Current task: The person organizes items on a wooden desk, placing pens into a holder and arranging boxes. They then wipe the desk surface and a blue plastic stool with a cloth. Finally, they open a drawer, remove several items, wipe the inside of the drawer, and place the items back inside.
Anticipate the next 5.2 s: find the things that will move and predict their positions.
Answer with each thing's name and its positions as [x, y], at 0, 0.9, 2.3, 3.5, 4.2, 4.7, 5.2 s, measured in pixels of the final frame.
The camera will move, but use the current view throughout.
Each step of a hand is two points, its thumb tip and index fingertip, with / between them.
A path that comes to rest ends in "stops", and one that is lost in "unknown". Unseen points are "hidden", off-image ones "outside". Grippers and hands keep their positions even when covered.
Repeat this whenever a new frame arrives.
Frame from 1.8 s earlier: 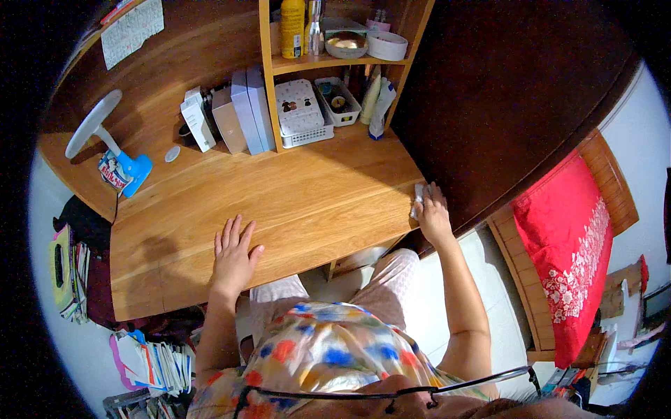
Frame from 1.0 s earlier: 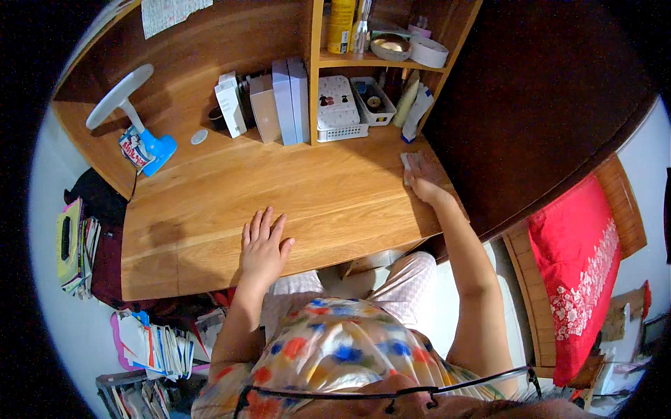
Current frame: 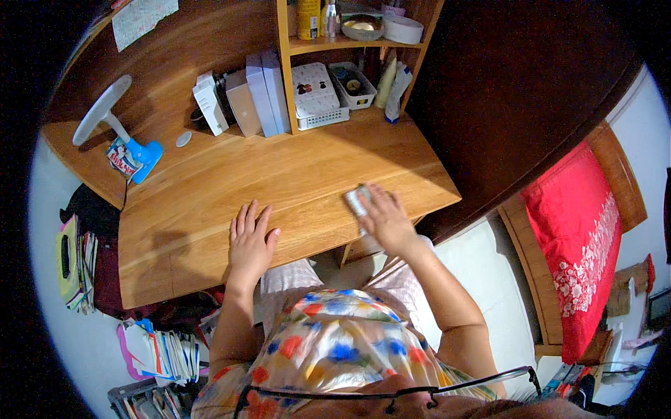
white and green cloth: [359, 200] [341, 140] [215, 158] [262, 164] [402, 166] [247, 208] [279, 230]
left hand: [275, 232]/[267, 208] [279, 232]/[269, 208] [192, 253]/[182, 241] [202, 252]/[191, 233] [205, 251]/[197, 236] [208, 251]/[200, 236] [208, 254]/[206, 236]
right hand: [362, 220]/[362, 194] [335, 145]/[348, 131] [213, 173]/[217, 150] [262, 182]/[263, 158] [391, 178]/[404, 160] [244, 232]/[244, 205] [284, 257]/[278, 229]

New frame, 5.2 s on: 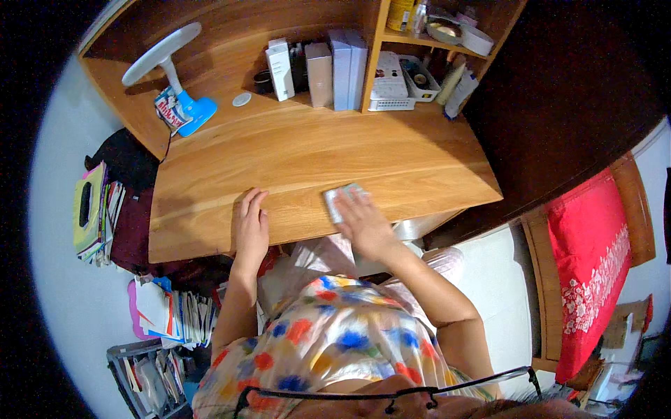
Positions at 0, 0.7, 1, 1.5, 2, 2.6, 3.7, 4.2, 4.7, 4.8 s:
white and green cloth: [340, 200] [406, 154] [356, 184] [295, 179] [166, 213] [225, 221] [284, 122] [400, 171] [405, 198] [388, 191]
left hand: [263, 213]/[264, 195] [319, 208]/[318, 186] [354, 208]/[351, 176] [319, 201]/[316, 176] [172, 218]/[159, 209] [244, 240]/[237, 215] [304, 136]/[302, 118] [407, 203]/[418, 180] [408, 232]/[424, 210] [401, 223]/[410, 196]
right hand: [340, 227]/[338, 199] [397, 165]/[403, 146] [377, 168]/[373, 153] [354, 178]/[354, 162] [314, 192]/[309, 175] [315, 199]/[308, 180] [345, 197]/[340, 180] [449, 205]/[448, 201] [443, 213]/[443, 213] [440, 211]/[440, 212]

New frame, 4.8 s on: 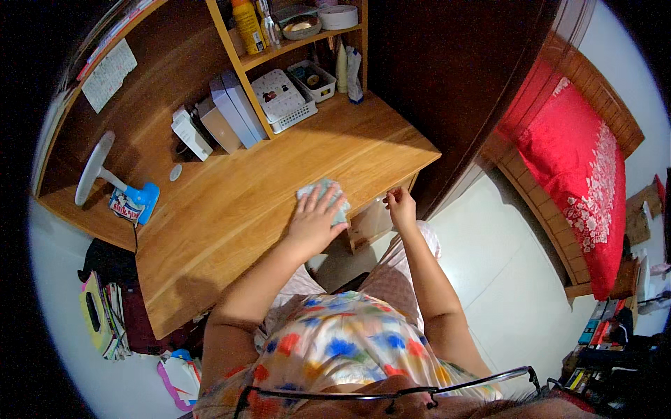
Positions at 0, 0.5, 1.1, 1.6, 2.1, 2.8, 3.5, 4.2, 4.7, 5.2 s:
white and green cloth: [322, 200] [297, 200] stops
wooden drawer: [375, 203] [378, 202] [399, 207] [403, 212] [409, 221] stops
white charger block: hidden hidden hidden hidden hidden hidden hidden [407, 245] [371, 227] [341, 186]
flat plastic packet with yellow note pad: hidden hidden [379, 207] [379, 207] [379, 207] [379, 207] [379, 207] [383, 208] [387, 215] [430, 212]
left hand: [343, 225]/[341, 196] [359, 226]/[356, 193] [358, 227]/[357, 193] [354, 225]/[358, 192] [353, 225]/[357, 192] [392, 238]/[397, 222] [390, 247]/[390, 229] [400, 255]/[398, 239] [369, 238]/[364, 219] [341, 197]/[335, 172]
right hand: [389, 194]/[390, 194] [387, 193]/[393, 193] [409, 226]/[416, 226] [391, 243]/[401, 228] [406, 274]/[418, 258] [405, 227]/[412, 221] [403, 225]/[408, 223] [404, 222]/[406, 220] [397, 233]/[403, 215] [458, 226]/[456, 204]

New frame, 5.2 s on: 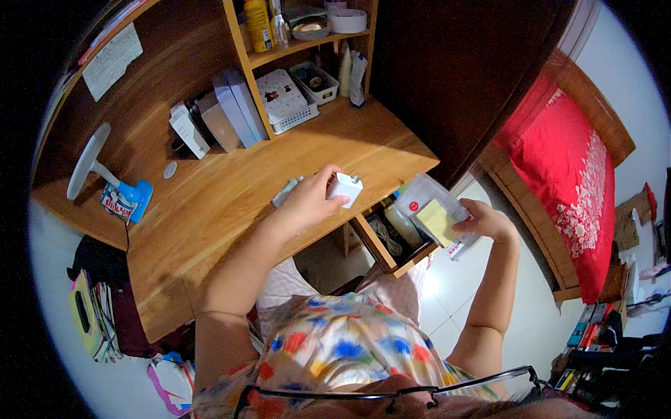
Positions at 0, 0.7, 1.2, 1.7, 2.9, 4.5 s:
white charger block: [345, 190] [357, 154] [356, 151] stops
flat plastic packet with yellow note pad: [436, 217] [397, 138] stops
green and white box with blue comb: [416, 202] [416, 202] [416, 202] [409, 196] [441, 196] [325, 157]
left hand: [344, 200]/[338, 175] [353, 150]/[354, 137] [355, 166]/[353, 135] [403, 230]/[412, 213] [402, 197]/[404, 162] [370, 169]/[377, 157]
right hand: [455, 231]/[453, 210] [401, 154]/[407, 138] [423, 170]/[426, 156] [419, 212]/[423, 204] [451, 214]/[456, 193] [423, 189]/[422, 187]

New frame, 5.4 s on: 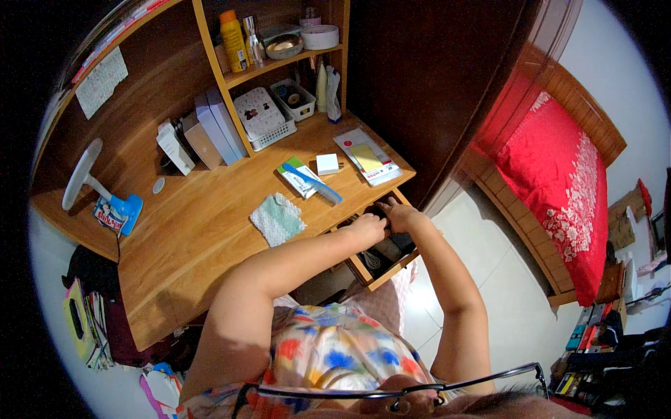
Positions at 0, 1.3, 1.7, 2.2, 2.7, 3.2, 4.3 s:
pale translucent bottle: [386, 247] [323, 198] [313, 171] [314, 171] [312, 170] [310, 158] [309, 157]
black glasses case: [398, 235] [401, 169] [360, 152] [357, 159] stops
black phone with coiled white cable: [371, 261] [371, 261] [371, 261] [371, 261] [371, 261] [371, 261] [367, 248]
left hand: [370, 237]/[372, 236] [314, 196]/[340, 186] [301, 167]/[321, 160] [304, 169]/[322, 164] [302, 168]/[320, 160] [306, 170]/[327, 158] [346, 258]/[359, 250]
right hand: [390, 231]/[376, 203] [421, 187]/[434, 172] [376, 177]/[378, 159] [373, 189]/[370, 167] [368, 191]/[365, 165] [379, 188]/[372, 161] [362, 254]/[375, 240]

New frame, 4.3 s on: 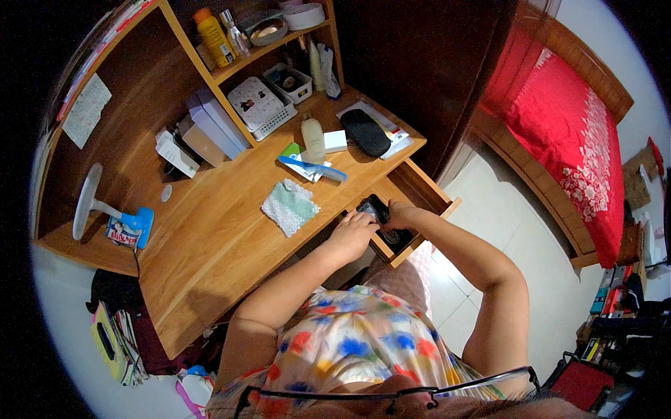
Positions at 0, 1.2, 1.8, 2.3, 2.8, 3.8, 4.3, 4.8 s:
white and green cloth: [289, 206] [289, 206] [289, 218] [404, 211] [396, 190] [389, 236] [405, 204] hidden
black phone with coiled white cable: [384, 223] [270, 203] [248, 216] stops
left hand: [364, 236]/[377, 226] [259, 226]/[267, 197] [251, 227]/[260, 201] [370, 240]/[379, 229] [369, 243]/[376, 232] [354, 242]/[368, 232] [354, 244]/[368, 234] unknown
right hand: [380, 230]/[392, 213] [268, 208]/[267, 192] [320, 223]/[312, 216] [417, 215]/[412, 208] [402, 213]/[396, 201] [409, 245]/[408, 242] [409, 210]/[398, 197] [391, 242]/[378, 232]

